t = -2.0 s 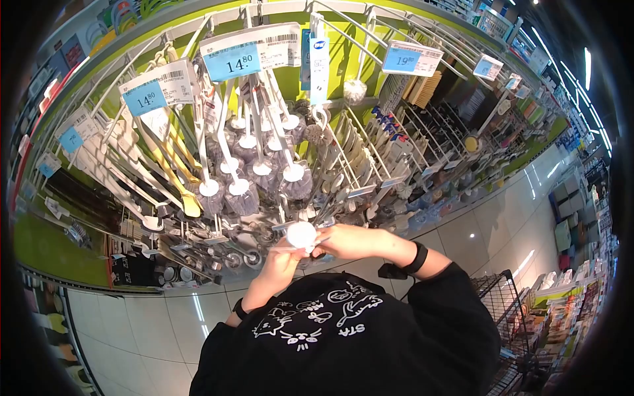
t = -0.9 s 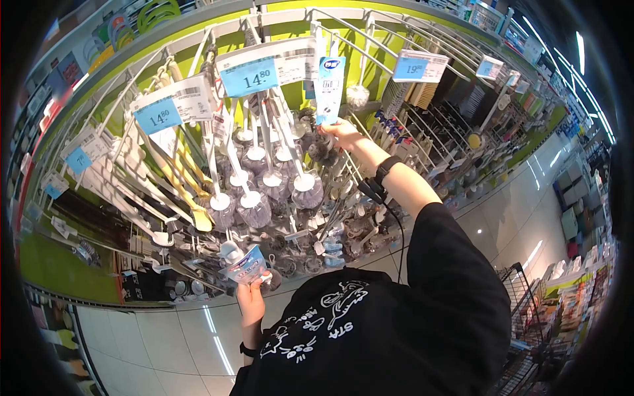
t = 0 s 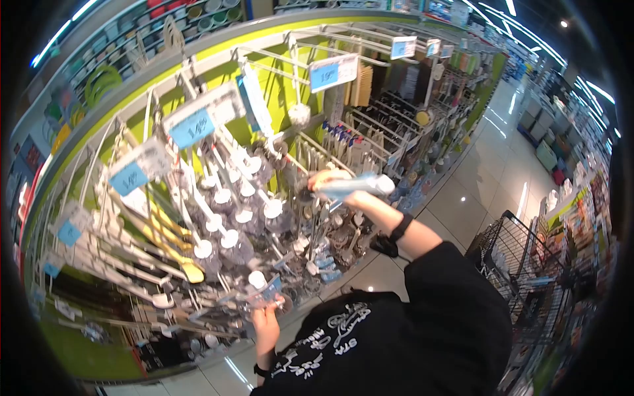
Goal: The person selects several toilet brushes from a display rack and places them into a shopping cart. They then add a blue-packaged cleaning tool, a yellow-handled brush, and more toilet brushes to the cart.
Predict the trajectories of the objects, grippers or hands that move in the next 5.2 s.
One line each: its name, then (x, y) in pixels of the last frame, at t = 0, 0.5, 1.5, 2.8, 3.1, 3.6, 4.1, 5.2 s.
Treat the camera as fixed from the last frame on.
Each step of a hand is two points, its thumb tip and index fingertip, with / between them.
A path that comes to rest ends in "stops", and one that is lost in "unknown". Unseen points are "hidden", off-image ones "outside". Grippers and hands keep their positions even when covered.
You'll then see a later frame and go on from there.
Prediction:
steel scourer brush with blue card: (265, 292) (355, 274) (561, 255) (529, 267) (527, 267) (535, 281) (535, 281) hidden
steel scourer brush with blue card: (347, 186) (532, 252) hidden (593, 290) (574, 275) (538, 292) (537, 291) hidden
left hand: (272, 305)/(274, 299) (348, 289)/(353, 283) (555, 278)/(557, 276) (532, 268)/(531, 266) (529, 270)/(526, 264) (528, 264)/(524, 264) (535, 266)/(532, 267) (452, 328)/(446, 324)
right hand: (319, 192)/(316, 190) (476, 242)/(475, 238) (532, 380)/(532, 379) (575, 306)/(574, 306) (554, 285)/(552, 287) (521, 296)/(519, 301) (521, 294)/(518, 298) (520, 276)/(520, 273)

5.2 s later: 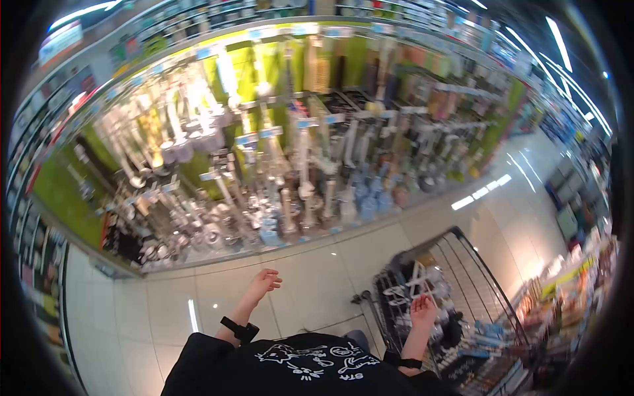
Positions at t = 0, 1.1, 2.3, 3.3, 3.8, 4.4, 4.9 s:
steel scourer brush with blue card: (228, 74) (228, 74) (226, 68) (207, 79) (196, 90) (272, 363) outside
left hand: (275, 276)/(277, 273) (215, 147)/(218, 146) (175, 146)/(180, 145) (186, 150)/(191, 150) (198, 153)/(206, 154) (263, 266)/(284, 265) (365, 312)/(377, 311)
right hand: (427, 299)/(429, 295) (239, 80)/(239, 80) (222, 81)/(234, 72) (210, 97)/(218, 82) (199, 112)/(222, 95) (258, 360)/(295, 375) outside

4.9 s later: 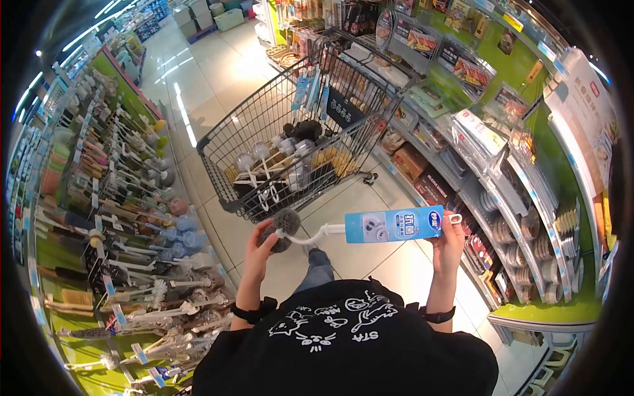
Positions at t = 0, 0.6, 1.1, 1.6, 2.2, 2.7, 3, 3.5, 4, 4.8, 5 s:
steel scourer brush with blue card: (389, 225) (333, 64) (306, 83) (323, 90) (333, 101) (339, 105) (339, 106) (343, 117) stops
left hand: (275, 235)/(272, 221) (259, 152)/(262, 152) (261, 157)/(262, 159) (271, 155)/(272, 159) (276, 156)/(275, 160) (277, 181)/(274, 184) (274, 231)/(271, 232) (265, 330)/(260, 328) (280, 390)/(276, 389) outside outside
right hand: (449, 217)/(442, 212) (360, 52)/(358, 53) (305, 79)/(307, 78) (329, 87)/(332, 85) (339, 91)/(340, 86) (347, 91)/(347, 91) (344, 92)/(345, 90) (273, 164)/(271, 160) (211, 287)/(206, 283) outside outside

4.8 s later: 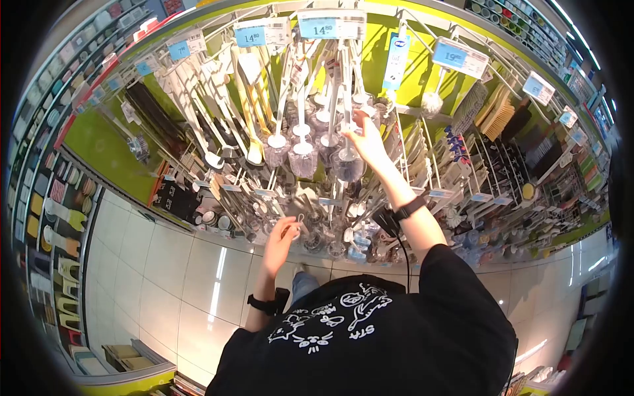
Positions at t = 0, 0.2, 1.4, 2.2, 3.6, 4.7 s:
white toilet brush with gray bristles: (348, 124) (342, 125) (241, 191) (209, 194) (391, 375) hidden
white toilet brush with gray bristles: hidden hidden (315, 109) (338, 119) outside hidden
left hand: (294, 227)/(295, 219) (283, 207)/(286, 199) (263, 204)/(264, 203) (221, 196)/(223, 198) (389, 366)/(390, 363) outside
right hand: (347, 127)/(356, 112) (340, 123)/(344, 117) (287, 202)/(291, 197) (339, 131)/(337, 127) outside unknown

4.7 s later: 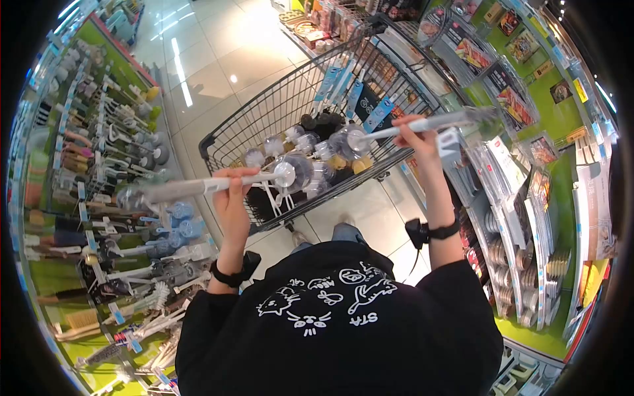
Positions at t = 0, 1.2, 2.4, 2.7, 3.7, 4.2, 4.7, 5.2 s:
white toilet brush with gray bristles: (223, 183) (362, 117) hidden hidden hidden hidden hidden hidden
white toilet brush with gray bristles: (411, 127) (395, 102) (384, 110) hidden hidden hidden hidden hidden
left hand: (234, 177)/(238, 174) (364, 129)/(361, 123) (314, 142)/(310, 140) (290, 266)/(285, 259) outside outside outside outside
right hand: (404, 125)/(401, 122) (409, 93)/(407, 89) (402, 109)/(398, 103) (355, 161)/(348, 153) outside outside outside outside

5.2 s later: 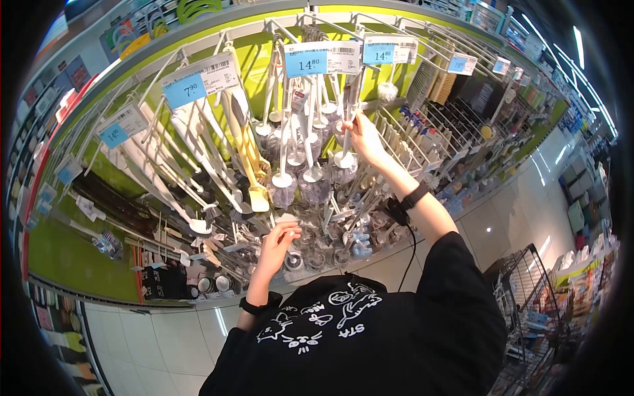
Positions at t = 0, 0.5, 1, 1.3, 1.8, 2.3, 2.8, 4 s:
white toilet brush with gray bristles: (348, 129) (352, 212) (277, 249) (247, 255) (224, 257) (249, 252) (391, 272) (557, 301)
white toilet brush with gray bristles: (340, 102) (340, 102) (340, 102) (341, 103) (350, 119) (397, 196) (492, 353) (542, 377)
left hand: (292, 233)/(296, 225) (320, 245)/(322, 228) (299, 254)/(302, 253) (267, 260)/(268, 259) (240, 259)/(242, 258) (267, 261)/(268, 260) (402, 292)/(401, 292) (561, 305)/(560, 307)
right hand: (348, 123)/(349, 120) (357, 230)/(354, 222) (335, 155)/(338, 145) (329, 95)/(340, 83) (344, 111)/(343, 110) (390, 200)/(390, 195) (497, 353)/(496, 350) unknown

